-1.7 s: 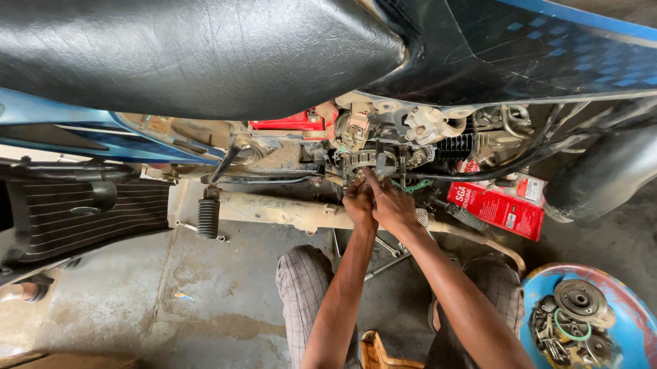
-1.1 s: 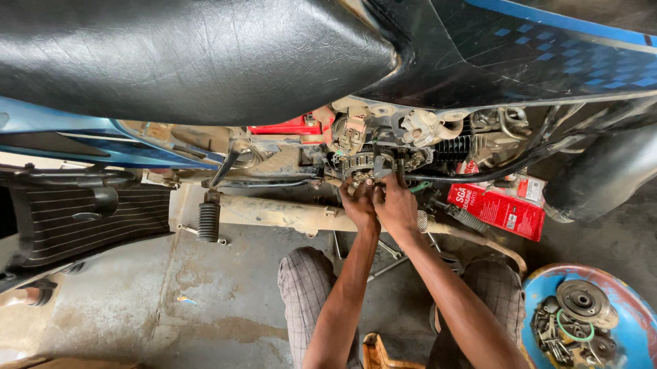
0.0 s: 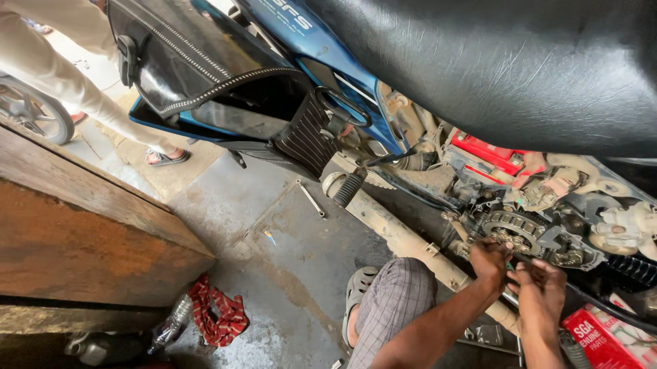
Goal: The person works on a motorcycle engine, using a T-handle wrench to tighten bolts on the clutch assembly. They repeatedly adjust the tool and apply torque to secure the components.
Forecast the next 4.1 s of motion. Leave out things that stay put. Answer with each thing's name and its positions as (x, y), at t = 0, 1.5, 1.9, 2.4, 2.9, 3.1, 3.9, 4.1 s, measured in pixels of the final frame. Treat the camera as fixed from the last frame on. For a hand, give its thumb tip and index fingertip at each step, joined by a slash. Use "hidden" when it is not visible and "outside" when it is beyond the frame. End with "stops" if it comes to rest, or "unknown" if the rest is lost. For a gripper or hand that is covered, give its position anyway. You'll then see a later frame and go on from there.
left hand: (513, 236)/(497, 233) (517, 229)/(498, 238) (521, 236)/(503, 244) (490, 230)/(493, 225) (507, 229)/(505, 229) (505, 221)/(505, 222) (507, 240)/(507, 241) (503, 238)/(503, 239)
right hand: (520, 260)/(539, 255) (487, 259)/(505, 242) (500, 269)/(531, 258) (507, 272)/(530, 258) outside (407, 154)/(371, 139) (355, 266)/(355, 247) (368, 269)/(364, 241)

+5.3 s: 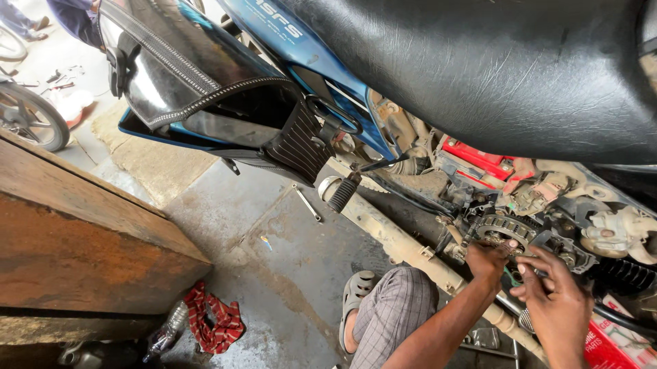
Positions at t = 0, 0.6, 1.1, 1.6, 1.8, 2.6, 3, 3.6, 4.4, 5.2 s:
steel T-handle socket wrench: hidden hidden hidden hidden (297, 234) (297, 234) (346, 235) (354, 232) outside (598, 366)
left hand: (518, 234)/(494, 239) (518, 234)/(501, 236) (516, 234)/(501, 235) (512, 228)/(501, 226) (513, 240)/(502, 236) (486, 241)/(497, 248) (479, 252)/(492, 255) (461, 251)/(474, 250) (486, 231)/(501, 228) (491, 224)/(501, 220)
right hand: (524, 271)/(534, 247) outside/(378, 340) (367, 326)/(357, 273) (363, 327)/(348, 275) (394, 294)/(387, 264) (451, 272)/(456, 274) (521, 273)/(499, 270) (516, 266)/(502, 270) outside outside

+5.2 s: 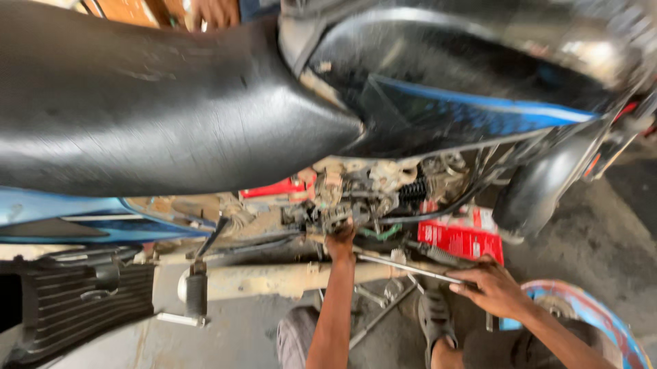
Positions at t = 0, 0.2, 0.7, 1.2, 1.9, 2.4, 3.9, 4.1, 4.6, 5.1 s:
steel T-handle socket wrench: (426, 274) (432, 270) (436, 289) (387, 290) (359, 300) (350, 303) (327, 316) (327, 315) (331, 312) (346, 307)
left hand: (329, 214)/(334, 206) (351, 213)/(340, 207) (344, 218)/(340, 216) (339, 227)/(340, 231) (328, 235)/(325, 240) (326, 236)/(329, 241) (320, 239)/(322, 243) (320, 237)/(323, 242) (323, 236)/(325, 242) (333, 237)/(325, 240)
right hand: (451, 289)/(447, 273) (448, 279)/(442, 262) (438, 321)/(425, 314) (384, 318)/(373, 312) (376, 324)/(365, 318) (372, 327)/(362, 319) (360, 336)/(350, 331) (360, 334)/(349, 330) (360, 329)/(355, 324) (379, 320)/(360, 319)

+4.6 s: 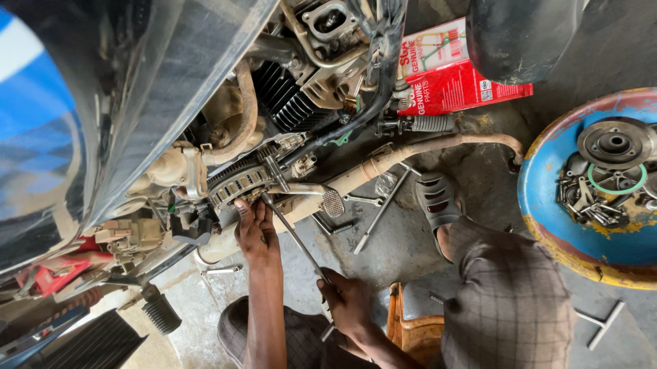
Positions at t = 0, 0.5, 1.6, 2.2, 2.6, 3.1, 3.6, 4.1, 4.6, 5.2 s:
steel T-handle socket wrench: (305, 252) (307, 255) (305, 256) (303, 252) (302, 262) (299, 268) (329, 264) (369, 239) (362, 277) (304, 241)
left hand: (238, 204)/(249, 203) (248, 201)/(249, 200) (243, 192)/(250, 177) (242, 194)/(253, 176) (245, 197)/(256, 177) (268, 182)/(255, 181) (267, 177)/(247, 182) (258, 178)/(244, 178) (241, 192)/(247, 178) (249, 180)/(247, 181)
right hand: (320, 279)/(318, 270) (340, 260)/(315, 273) (286, 259)/(293, 247) (279, 236)/(282, 239) (279, 232)/(277, 241) (263, 225)/(265, 238) (295, 231)/(299, 245) (350, 250)/(352, 250) (367, 302)/(362, 283) (315, 269)/(311, 249)

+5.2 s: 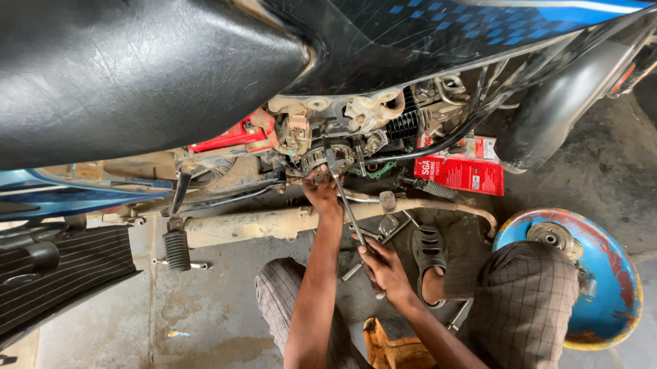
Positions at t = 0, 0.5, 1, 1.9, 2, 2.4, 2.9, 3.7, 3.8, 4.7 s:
steel T-handle socket wrench: (355, 225) (353, 227) (353, 235) (359, 237) (359, 237) (357, 242) (364, 240) (366, 237) (365, 235) (364, 253)
left hand: (322, 166)/(313, 169) (324, 169)/(317, 171) (325, 171)/(318, 175) (328, 189)/(327, 185) (337, 200)/(352, 204) (342, 189)/(352, 205) (345, 183)/(355, 199) (348, 180)/(357, 191) (347, 178)/(356, 190) (339, 171)/(329, 179)
right hand: (360, 250)/(353, 237) (356, 253)/(351, 238) (354, 256)/(355, 236) (372, 249)/(351, 241) (370, 250)/(350, 243) (388, 283)/(366, 283) (388, 294)/(371, 307) (374, 298)/(358, 316) (377, 298)/(367, 295) (386, 286)/(371, 288)

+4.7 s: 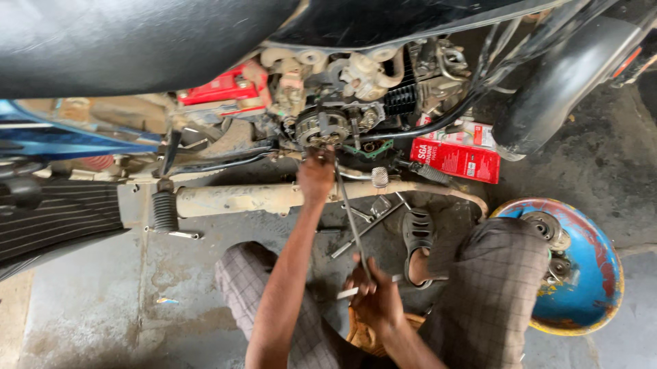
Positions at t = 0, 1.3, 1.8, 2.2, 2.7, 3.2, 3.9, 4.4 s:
steel T-handle socket wrench: (352, 225) (346, 260) (348, 255) (348, 253) (370, 245) (347, 207) stops
left hand: (333, 144)/(323, 152) (318, 159)/(316, 153) (315, 156)/(317, 151) (306, 153)/(310, 147) (318, 144)/(321, 141) (328, 163)/(337, 164) (342, 183)/(348, 181) (355, 213)/(351, 215)
right hand: (371, 259)/(356, 260) (362, 291)/(344, 293) (364, 289)/(351, 294) (366, 287)/(349, 287) (386, 270)/(372, 273) (355, 239)/(346, 242) (354, 236)/(342, 241) (348, 270)/(328, 284)

